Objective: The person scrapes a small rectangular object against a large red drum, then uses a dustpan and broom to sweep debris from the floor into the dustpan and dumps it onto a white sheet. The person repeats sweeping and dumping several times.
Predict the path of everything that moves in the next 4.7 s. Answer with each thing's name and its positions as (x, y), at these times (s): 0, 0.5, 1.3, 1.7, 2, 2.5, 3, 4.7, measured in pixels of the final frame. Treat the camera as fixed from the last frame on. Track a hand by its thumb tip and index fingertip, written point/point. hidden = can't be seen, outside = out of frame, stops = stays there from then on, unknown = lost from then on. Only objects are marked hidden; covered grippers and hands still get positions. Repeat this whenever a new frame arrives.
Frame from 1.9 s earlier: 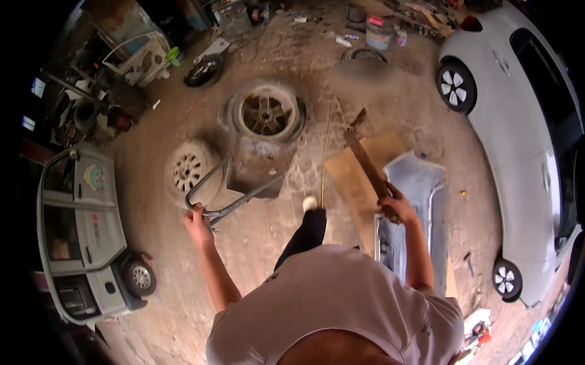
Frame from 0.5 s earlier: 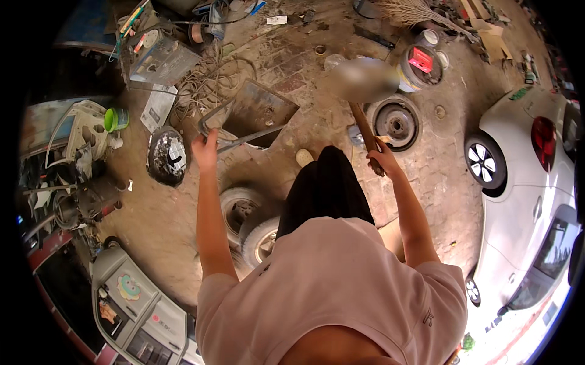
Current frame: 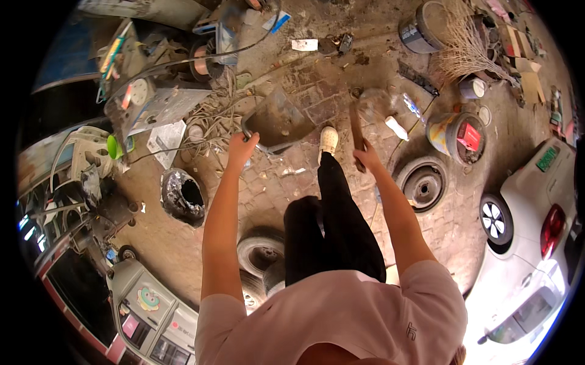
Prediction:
metal dustpan with loop handle: (276, 122) (279, 72) (283, 58) (287, 60) (289, 56) (277, 61) (277, 54) (297, 60)
straw broom: (356, 130) (346, 67) (390, 47) (395, 24) (350, 38) (318, 79) (325, 78) (392, 59)
small tape ring: (339, 68) (339, 68) (339, 68) (339, 68) (339, 68) (295, 89) (299, 89) (287, 97)
left hand: (257, 134)/(252, 144) (278, 85)/(271, 96) (268, 77)/(267, 83) (266, 83)/(266, 89) (268, 76)/(267, 83) (273, 75)/(271, 81) (276, 72)/(271, 78) (251, 83)/(247, 94)
right hand: (355, 151)/(361, 139) (360, 142)/(373, 120) (386, 90)/(394, 90) (400, 80)/(410, 69) (368, 70)/(370, 58) (352, 129)/(355, 116) (321, 84)/(336, 75) (389, 50)/(393, 46)

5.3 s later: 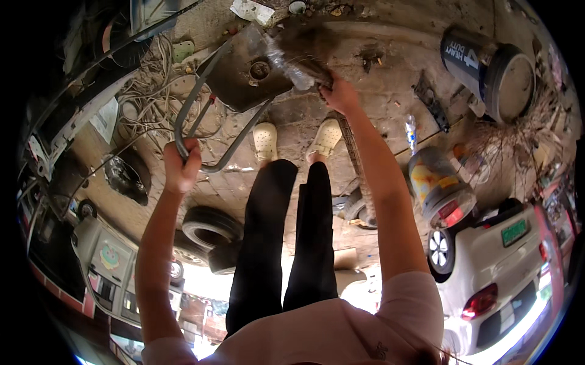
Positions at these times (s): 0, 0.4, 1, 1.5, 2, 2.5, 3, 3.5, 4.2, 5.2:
metal dustpan with loop handle: (243, 78) (220, 92) (233, 94) (237, 102) (241, 101) (224, 93) (218, 88) (196, 87) (211, 95) (189, 105)
straw broom: (329, 89) (397, 119) (327, 132) (333, 149) (368, 136) (280, 120) (318, 61) (367, 71) (274, 77) (249, 0)
crumpled clear plastic bag: (289, 64) (245, 93) (257, 97) (266, 105) (276, 106) (242, 115) (229, 102) (180, 101) (198, 66) (154, 87)
left hand: (198, 147)/(192, 159) (198, 145)/(191, 158) (189, 144)/(187, 153) (174, 155)/(174, 152) (174, 144)/(171, 151) (162, 143)/(164, 144) (171, 149)/(173, 160) (180, 159)/(181, 170) (179, 166)/(186, 176) (187, 165)/(189, 178)
right hand: (325, 87)/(332, 68) (392, 102)/(402, 93) (324, 143)/(339, 125) (333, 133)/(333, 131) (365, 120)/(374, 118) (286, 141)/(298, 117) (312, 85)/(321, 74) (359, 72)/(377, 57) (298, 88)/(298, 65) (261, 19)/(264, 4)

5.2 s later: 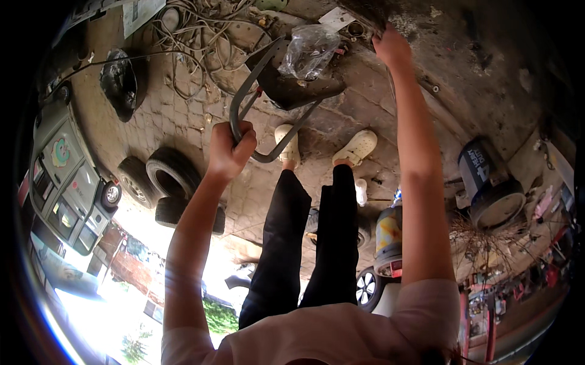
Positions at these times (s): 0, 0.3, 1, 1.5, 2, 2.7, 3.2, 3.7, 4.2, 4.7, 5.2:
metal dustpan with loop handle: (289, 78) (274, 77) (274, 85) (275, 99) (264, 95) (260, 98) (284, 100) (300, 100) (296, 106) (299, 105) (434, 45)
straw broom: (373, 20) (341, 93) (325, 87) (324, 61) (342, 98) (323, 67) (414, 135) (333, 115) (376, 97) (366, 132) (462, 137)
crumpled clear plastic bag: (309, 51) (297, 88) (282, 97) (266, 109) (262, 109) (261, 110) (271, 111) (287, 108) (279, 111) (268, 116) (432, 40)
white paper scrap: (336, 18) (336, 18) (336, 18) (323, 43) (309, 72) (317, 80) (318, 82) (307, 101) (296, 119) (298, 116) (408, 60)
left hand: (249, 134)/(243, 147) (249, 138)/(242, 149) (240, 139)/(233, 150) (232, 154)/(229, 164) (243, 155)/(236, 167) (245, 153)/(239, 163) (235, 158)/(230, 170) (247, 145)/(234, 154) (229, 147)/(221, 156) (232, 140)/(230, 143) (391, 40)/(371, 45)
right hand: (370, 43)/(380, 32) (342, 100)/(339, 86) (333, 109)/(338, 95) (341, 88)/(344, 68) (350, 115)/(356, 97) (331, 90)/(342, 79) (406, 139)/(420, 132) (338, 134)/(345, 124) (362, 122)/(370, 115) (365, 157)/(383, 140) (456, 153)/(464, 147)

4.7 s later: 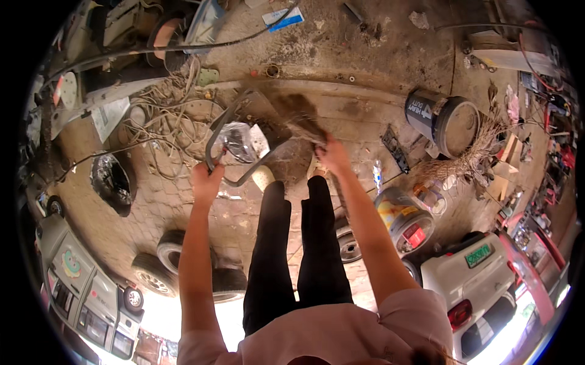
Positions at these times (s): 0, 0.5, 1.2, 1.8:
metal dustpan with loop handle: (254, 128) (307, 49) (339, 13) (331, 1)
straw broom: (311, 131) (380, 95) (406, 67) (393, 49)
crumpled clear plastic bag: (238, 141) (298, 49) (333, 12) (327, 5)
white paper scrap: (260, 141) (316, 61) (343, 28) (335, 18)
left hand: (220, 164)/(219, 168) (275, 62)/(268, 70) (311, 11)/(306, 21) outside/(285, 5)
right hand: (318, 148)/(325, 131) (381, 108)/(388, 102) (405, 62)/(410, 64) (390, 49)/(399, 46)

